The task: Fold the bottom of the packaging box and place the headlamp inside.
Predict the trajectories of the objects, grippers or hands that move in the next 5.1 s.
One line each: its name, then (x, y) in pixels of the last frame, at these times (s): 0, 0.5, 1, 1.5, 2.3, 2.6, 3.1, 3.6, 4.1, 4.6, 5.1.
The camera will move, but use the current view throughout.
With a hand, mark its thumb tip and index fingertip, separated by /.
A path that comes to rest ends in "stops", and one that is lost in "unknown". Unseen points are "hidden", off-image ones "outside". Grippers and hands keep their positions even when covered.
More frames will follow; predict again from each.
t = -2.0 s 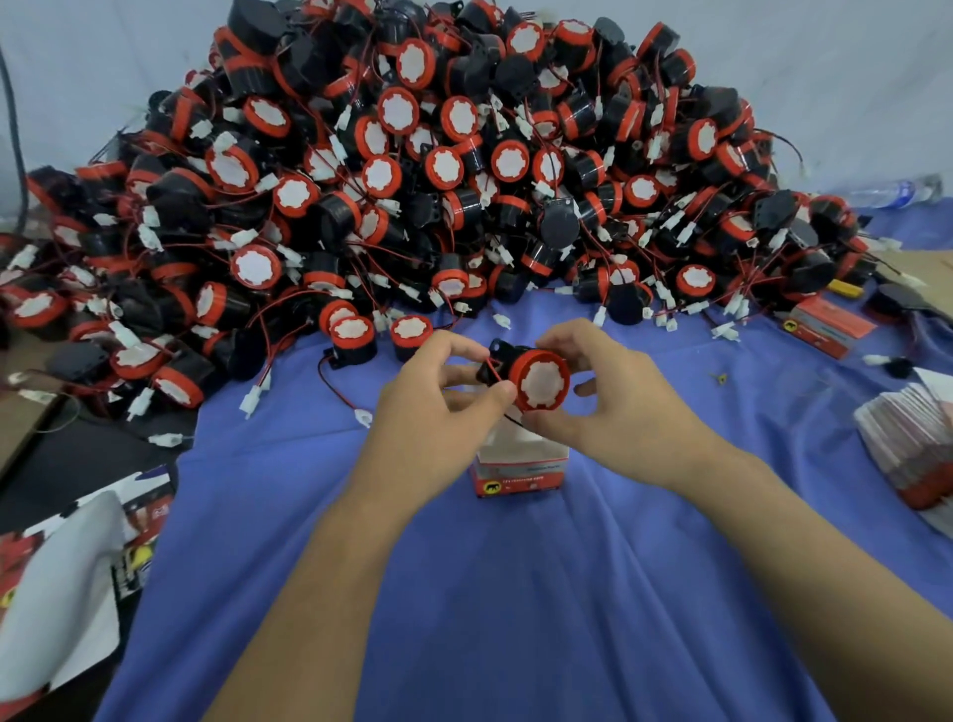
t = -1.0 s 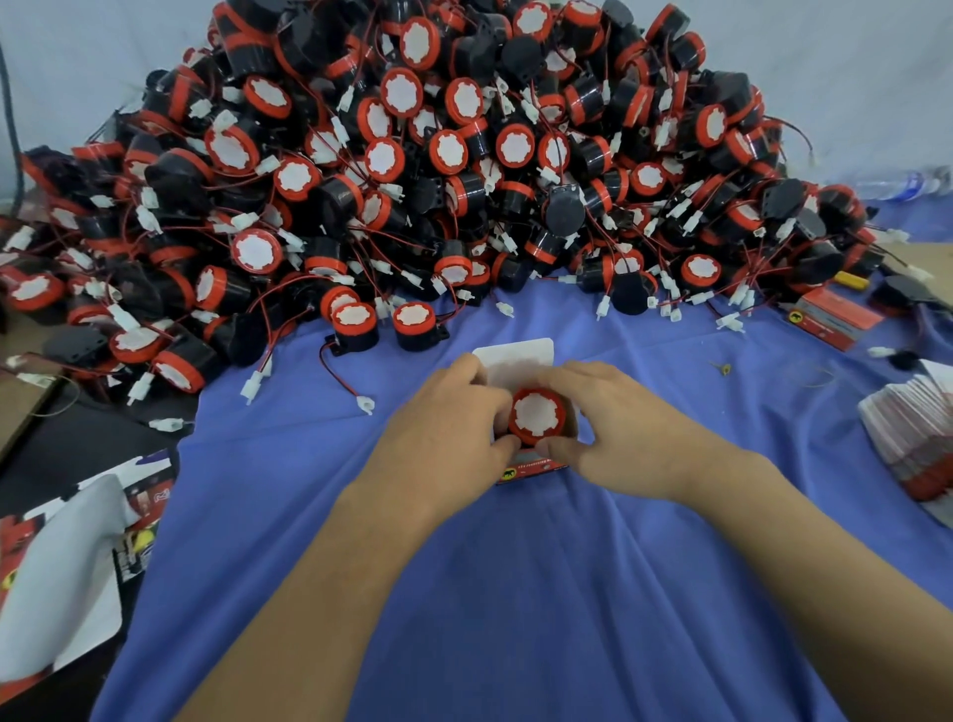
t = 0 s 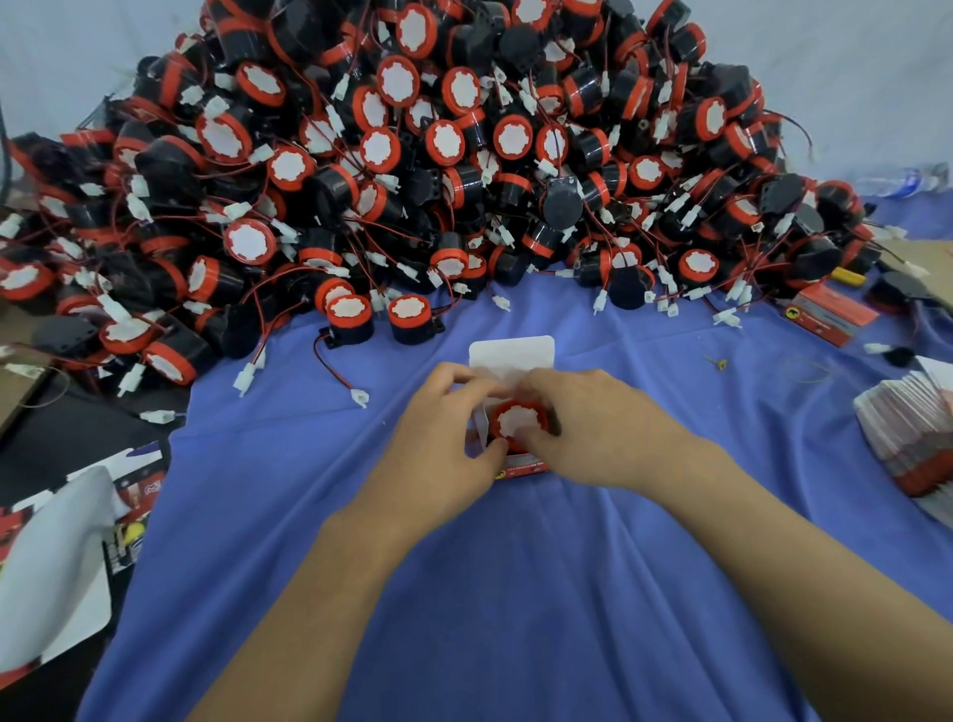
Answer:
red and black headlamp: (517, 423) (524, 424) (515, 421) (517, 418) (534, 433) (536, 440) (524, 437) (520, 464) hidden hidden hidden
red packaging box: (518, 454) (536, 451) (536, 451) (537, 453) (541, 462) (537, 462) (527, 457) stops
left hand: (498, 440)/(518, 390) (554, 440)/(528, 401) (535, 429)/(515, 410) (535, 427)/(517, 402) (534, 429)/(542, 425) (534, 428)/(538, 423) (510, 404)/(496, 369) (492, 426)/(491, 385) (504, 474)/(508, 433) (509, 458)/(506, 436) (500, 468)/(506, 441)
right hand: (515, 420)/(512, 403) (558, 419)/(547, 393) (557, 425)/(544, 396) (547, 406)/(537, 380) (555, 430)/(547, 408) (562, 433)/(546, 408) (555, 419)/(552, 414) (547, 431)/(547, 401) (548, 464)/(543, 416) (544, 457)/(528, 425) (559, 472)/(531, 426)

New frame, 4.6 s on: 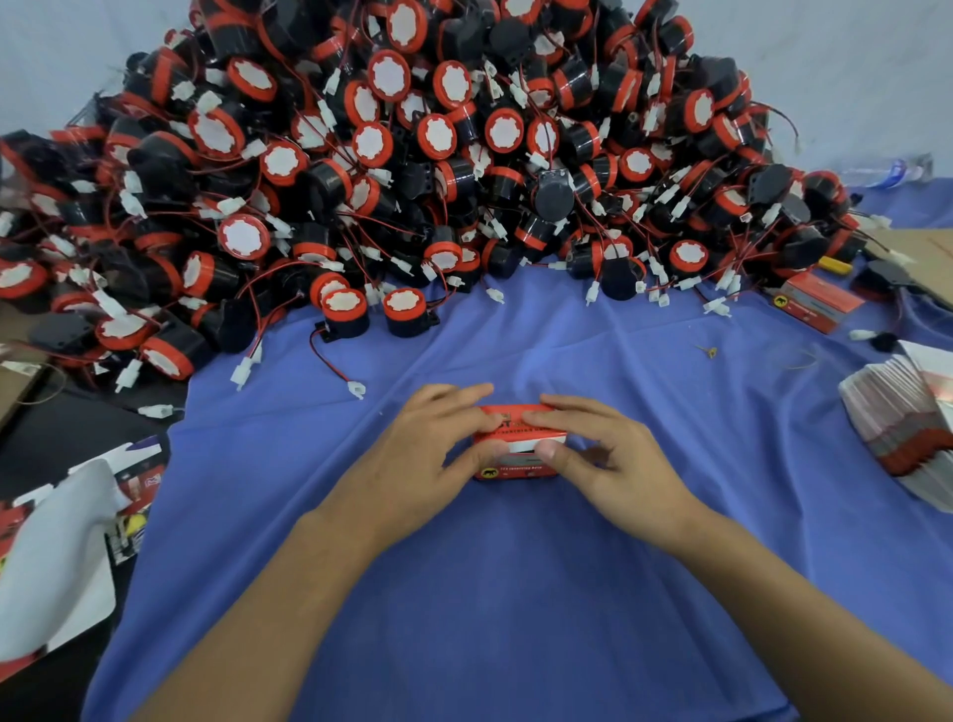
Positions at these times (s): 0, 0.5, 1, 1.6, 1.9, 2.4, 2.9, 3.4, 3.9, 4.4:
red packaging box: (517, 441) (515, 441) (513, 440) (614, 366) (739, 309) (804, 306) (794, 317) stops
red packaging box: (932, 378) (932, 378) (932, 378) (932, 378) (932, 378) (932, 378) (932, 378) outside outside (601, 315)
left hand: (504, 444)/(502, 423) (496, 454)/(502, 428) (486, 457)/(487, 449) (577, 371)/(580, 354) (706, 336)/(712, 305) (792, 313)/(769, 295) outside outside outside (543, 315)/(549, 289)
right hand: (539, 443)/(523, 412) (553, 456)/(526, 413) (543, 471)/(528, 410) (629, 418)/(627, 368) (738, 353)/(746, 304) (796, 331)/(816, 318) outside outside outside (619, 351)/(663, 277)

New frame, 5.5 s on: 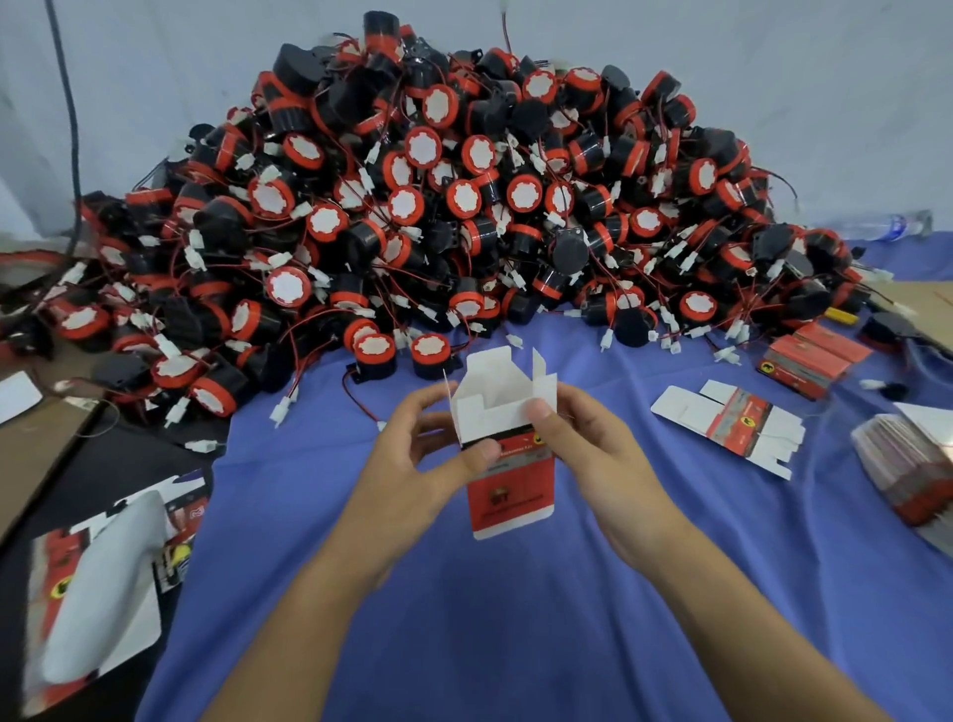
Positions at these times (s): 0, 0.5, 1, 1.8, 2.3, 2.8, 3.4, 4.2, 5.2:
red packaging box: (505, 447) (502, 469) (502, 475) (505, 475) (510, 475) (515, 480) (518, 483) (514, 488) (520, 498)
left hand: (498, 441)/(463, 386) (475, 417)/(484, 412) (475, 449)/(456, 399) (477, 443)/(492, 403) (487, 388)/(502, 416) (501, 427)/(512, 406) (498, 418)/(528, 412) (495, 432)/(527, 431) (520, 431)/(525, 437)
right hand: (536, 406)/(516, 388) (529, 431)/(521, 405) (529, 447)/(543, 414) (532, 437)/(519, 413) (538, 391)/(524, 428) (530, 419)/(525, 415) (544, 416)/(517, 415) (534, 433)/(516, 432) (548, 426)/(530, 422)

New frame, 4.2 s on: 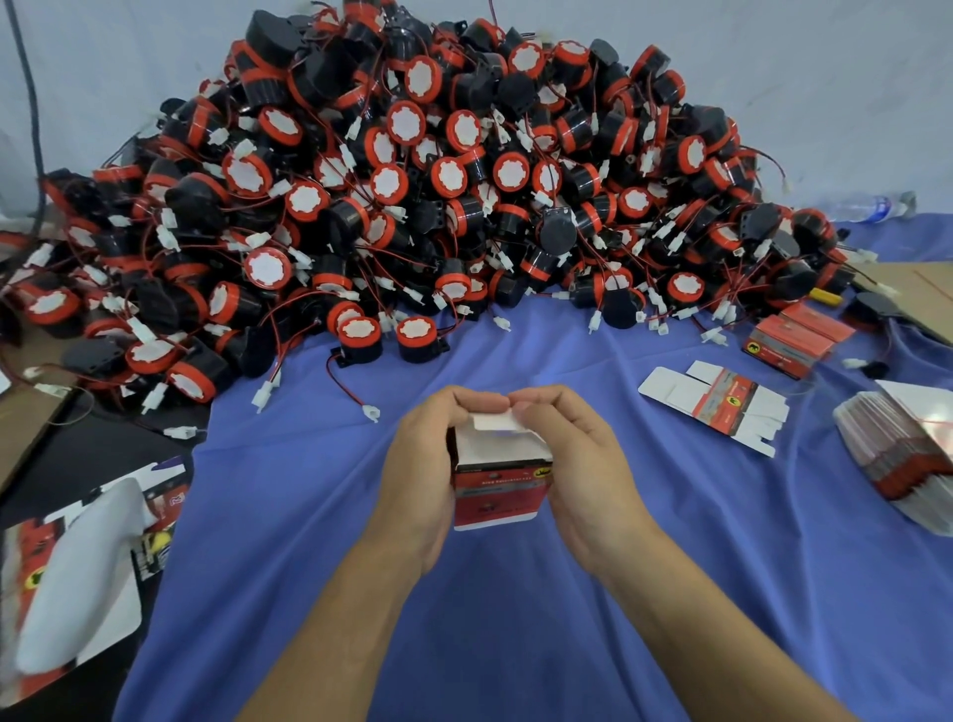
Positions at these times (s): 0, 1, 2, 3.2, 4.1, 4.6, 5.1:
red packaging box: (500, 467) (506, 478) (502, 452) (504, 488) stops
red and black headlamp: (417, 336) (417, 336) (417, 336) (417, 334) (487, 296) (528, 402) (509, 451)
left hand: (480, 411)/(513, 410) (506, 410)/(511, 417) (498, 533)/(542, 409) (422, 364)/(412, 330) (507, 327)/(458, 229) (541, 448)/(536, 348) (485, 483)/(494, 417)
right hand: (520, 412)/(502, 412) (535, 406)/(516, 402) (535, 466)/(511, 409) (493, 369)/(484, 329) (525, 287)/(512, 263) (548, 434)/(547, 378) (548, 485)/(514, 430)

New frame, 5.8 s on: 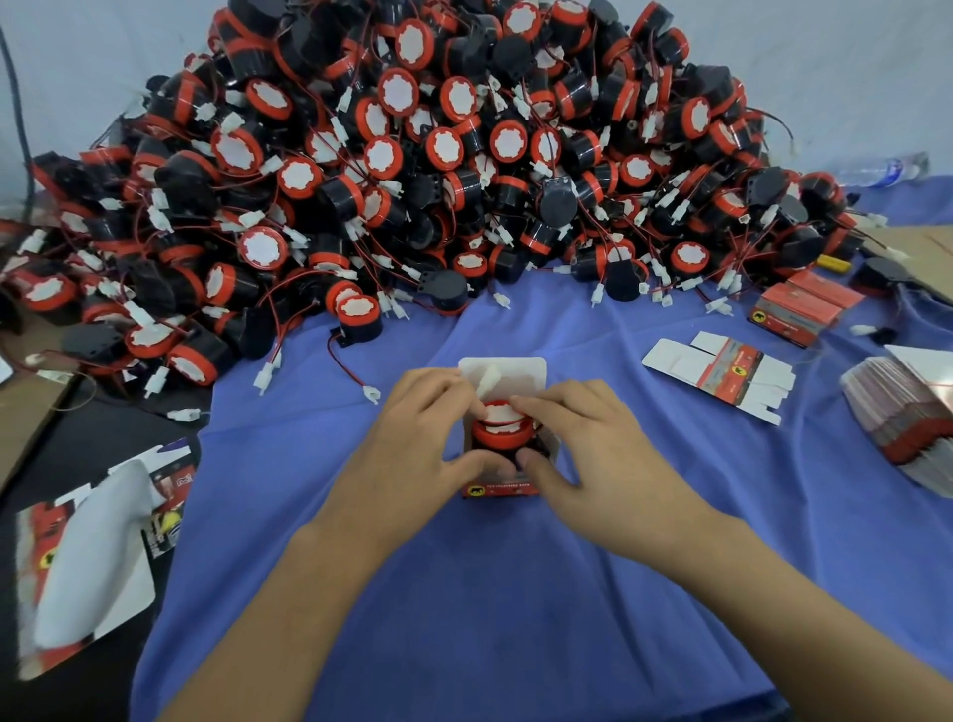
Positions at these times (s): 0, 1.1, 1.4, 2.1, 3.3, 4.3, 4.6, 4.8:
red and black headlamp: (503, 429) (495, 444) (492, 446) (495, 444) (500, 439) stops
left hand: (507, 462)/(482, 420) (479, 443)/(476, 424) (477, 442)/(483, 422) (485, 444)/(504, 433) (500, 396)/(471, 407) (485, 432)/(502, 425) (480, 420)/(502, 406) (484, 416)/(482, 410)
right hand: (524, 455)/(510, 402) (516, 447)/(510, 451) (512, 441)/(512, 446) (511, 443)/(490, 441) (513, 450)/(489, 422) (526, 443)/(520, 448) (526, 459)/(513, 460) (537, 460)/(525, 463)

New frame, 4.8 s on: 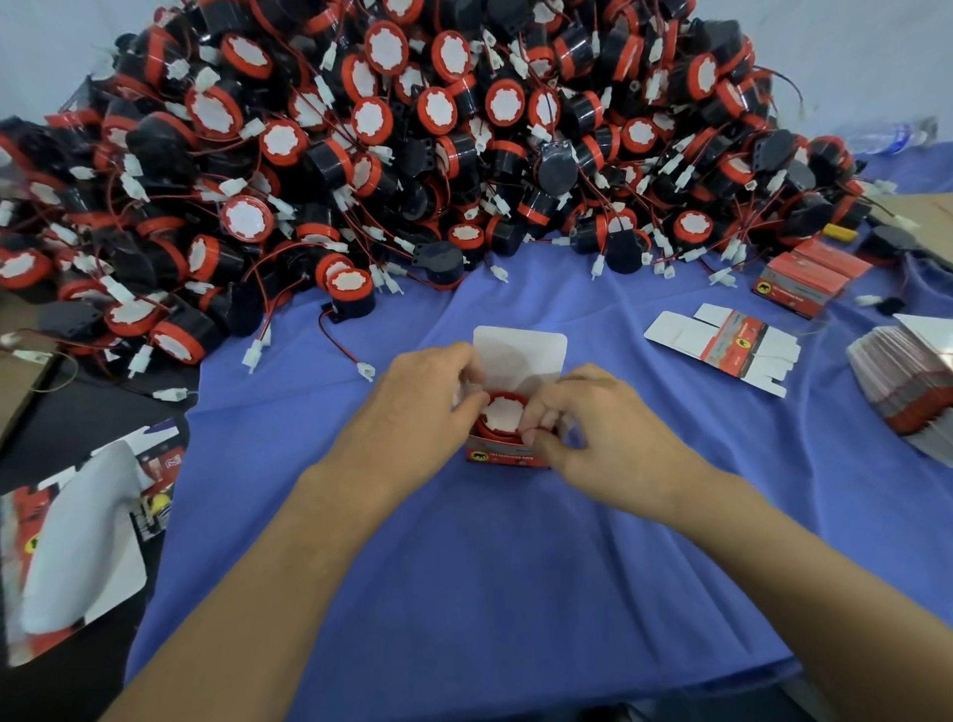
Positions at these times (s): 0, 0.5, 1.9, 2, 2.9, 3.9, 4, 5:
red and black headlamp: (503, 417) (505, 417) (512, 417) (513, 418) (530, 450) hidden hidden hidden
left hand: (483, 391)/(481, 385) (483, 395)/(494, 408) (491, 421)/(479, 393) (487, 423)/(478, 389) (493, 419)/(481, 392) (507, 470)/(518, 423) (505, 467)/(521, 422) (457, 484)/(492, 439)
right hand: (538, 435)/(526, 438) (531, 426)/(503, 407) (533, 439)/(546, 450) (533, 441)/(547, 450) (547, 414)/(539, 379) (539, 464)/(529, 408) (539, 461)/(526, 411) (548, 467)/(525, 419)

